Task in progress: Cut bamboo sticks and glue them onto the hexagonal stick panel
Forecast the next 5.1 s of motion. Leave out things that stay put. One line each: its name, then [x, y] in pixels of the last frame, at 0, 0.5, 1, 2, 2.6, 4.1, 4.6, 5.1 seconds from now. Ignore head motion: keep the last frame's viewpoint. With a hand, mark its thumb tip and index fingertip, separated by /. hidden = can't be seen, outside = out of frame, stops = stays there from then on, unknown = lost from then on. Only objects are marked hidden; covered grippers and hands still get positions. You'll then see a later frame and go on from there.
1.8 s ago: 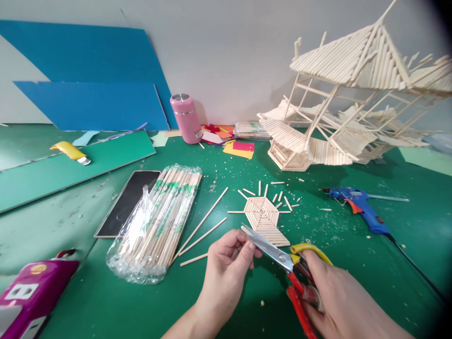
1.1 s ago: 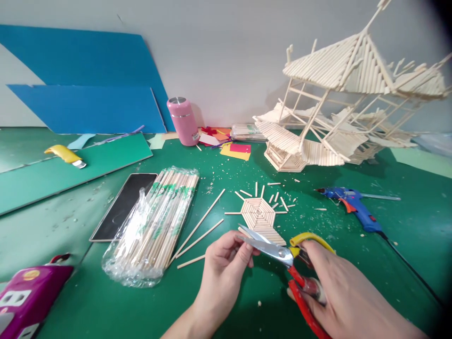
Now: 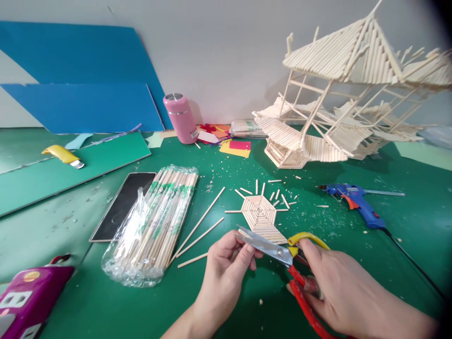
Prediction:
short bamboo stick: [244, 234] [246, 236] [247, 240] [246, 240] [248, 237] [249, 243] stops
left hand: [257, 244]/[259, 251] [260, 244]/[261, 250] [263, 249]/[266, 256] [260, 246]/[262, 253] [259, 247]/[265, 255] [264, 251]/[269, 261] [262, 250]/[267, 260] [263, 252]/[270, 264]
right hand: [299, 279]/[300, 267] [298, 281]/[299, 261] [298, 280]/[301, 258] [296, 271]/[301, 260] [294, 276]/[302, 255] [291, 279]/[302, 266] [294, 277]/[302, 258] [293, 277]/[301, 259]

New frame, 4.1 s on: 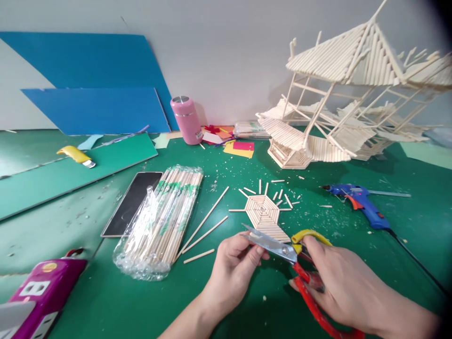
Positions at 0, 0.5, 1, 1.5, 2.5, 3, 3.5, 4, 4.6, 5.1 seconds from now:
red and yellow scissors: [295, 256] [296, 252] [296, 254] [296, 254] [299, 253] [295, 249] [293, 247] [293, 248] [295, 253] [294, 254]
left hand: [268, 247]/[272, 257] [266, 246]/[270, 256] [266, 248]/[273, 260] [268, 249]/[271, 261] [265, 244]/[271, 252] [260, 242]/[264, 246] [260, 240]/[262, 245] [260, 241]/[263, 247] [265, 243]/[267, 251] [266, 242]/[268, 250]
right hand: [294, 276]/[305, 264] [297, 273]/[305, 255] [296, 274]/[304, 256] [302, 269]/[308, 258] [299, 273]/[310, 252] [295, 265]/[305, 250] [294, 264]/[303, 247] [295, 262]/[302, 248] [297, 266]/[304, 253] [299, 269]/[303, 258]

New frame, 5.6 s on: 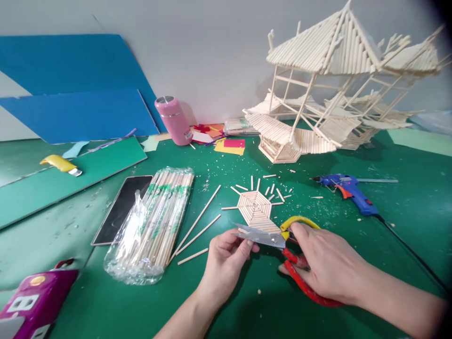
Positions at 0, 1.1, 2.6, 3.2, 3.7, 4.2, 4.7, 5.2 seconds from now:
red and yellow scissors: [285, 244] [285, 243] [287, 241] [286, 244] [310, 222] [329, 240] [295, 230] [299, 224]
short bamboo stick: [245, 234] [244, 234] [244, 235] [244, 236] [248, 233] [255, 237] [264, 249] [270, 250]
left hand: [257, 240]/[258, 244] [256, 242]/[260, 246] [257, 243]/[261, 245] [257, 241]/[260, 248] [257, 239]/[256, 249] [263, 243]/[263, 254] [272, 259]/[281, 264] [267, 252]/[269, 260]
right hand: [283, 262]/[295, 247] [285, 261]/[294, 242] [288, 259]/[296, 239] [297, 252]/[295, 239] [306, 235]/[314, 231] [322, 265]/[328, 246] [273, 248]/[278, 247] [275, 244]/[282, 235]

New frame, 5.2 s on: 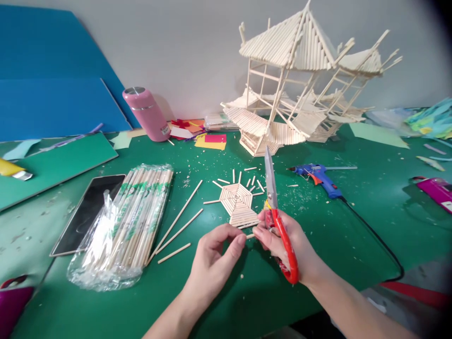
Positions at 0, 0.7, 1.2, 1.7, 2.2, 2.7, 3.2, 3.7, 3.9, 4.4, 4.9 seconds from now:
red and yellow scissors: [274, 209] [262, 212] [257, 232] stops
short bamboo stick: [249, 236] [228, 218] [215, 214] [213, 218] [210, 222] stops
left hand: [246, 238]/[248, 246] [228, 224]/[231, 231] [217, 220]/[221, 227] [224, 224]/[226, 231] [225, 224]/[226, 234] [226, 225]/[228, 232] [226, 228]/[229, 235] [226, 227]/[229, 234] [228, 228]/[231, 234] stops
right hand: [252, 230]/[259, 221] [253, 232]/[257, 217] [256, 252]/[258, 232] [255, 249]/[258, 230] [255, 250]/[259, 234] [253, 252]/[260, 239] [253, 248]/[265, 236] [254, 244]/[265, 234] [253, 250]/[265, 233] [255, 251]/[265, 232] [258, 243]/[265, 230]

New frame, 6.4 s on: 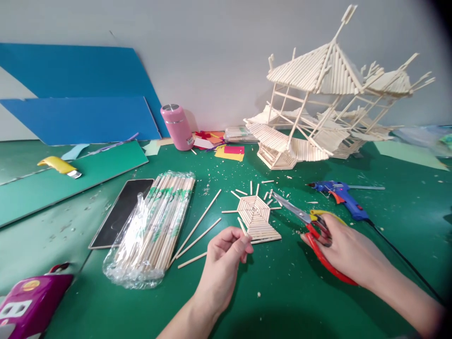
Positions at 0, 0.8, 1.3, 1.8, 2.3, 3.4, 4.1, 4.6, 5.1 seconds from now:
red and yellow scissors: [311, 220] [328, 225] stops
short bamboo stick: [242, 228] [277, 259] [267, 254] [245, 231] [223, 225] [297, 269] [247, 218] [251, 221] [253, 222]
hexagonal stick panel: [254, 215] [254, 215] [254, 215] [255, 212] [254, 212] [260, 204] [255, 217] stops
left hand: [251, 235]/[249, 243] [273, 269]/[271, 286] [260, 259]/[262, 275] [245, 239]/[247, 248] [220, 240]/[224, 240] [277, 271]/[295, 276] [244, 226]/[249, 229] stops
right hand: [307, 236]/[317, 231] [304, 247]/[312, 267] [281, 241]/[278, 232] [272, 226]/[270, 226] [281, 226]/[273, 218] [279, 221]/[272, 225] [270, 234]/[266, 229] [295, 208]/[294, 220] unknown

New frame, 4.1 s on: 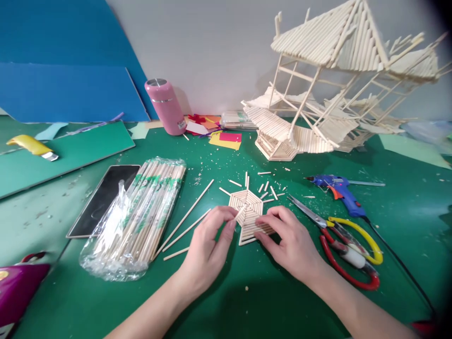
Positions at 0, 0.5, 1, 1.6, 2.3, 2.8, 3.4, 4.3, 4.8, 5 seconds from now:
short bamboo stick: [238, 214] [243, 216] [244, 217] [241, 210] [227, 208] [235, 211] [237, 217] stops
blue hot glue gun: [339, 187] [339, 187] [339, 187] [340, 186] [359, 181] [317, 245] [323, 238] [317, 232] [319, 232] [322, 227]
left hand: [234, 222]/[239, 226] [235, 223]/[242, 226] [236, 222]/[241, 226] [239, 216]/[240, 220] [226, 216]/[230, 222] [230, 219]/[237, 222] [236, 224]/[239, 231] [238, 225]/[240, 237] stops
right hand: [262, 230]/[258, 223] [291, 204]/[288, 217] unknown

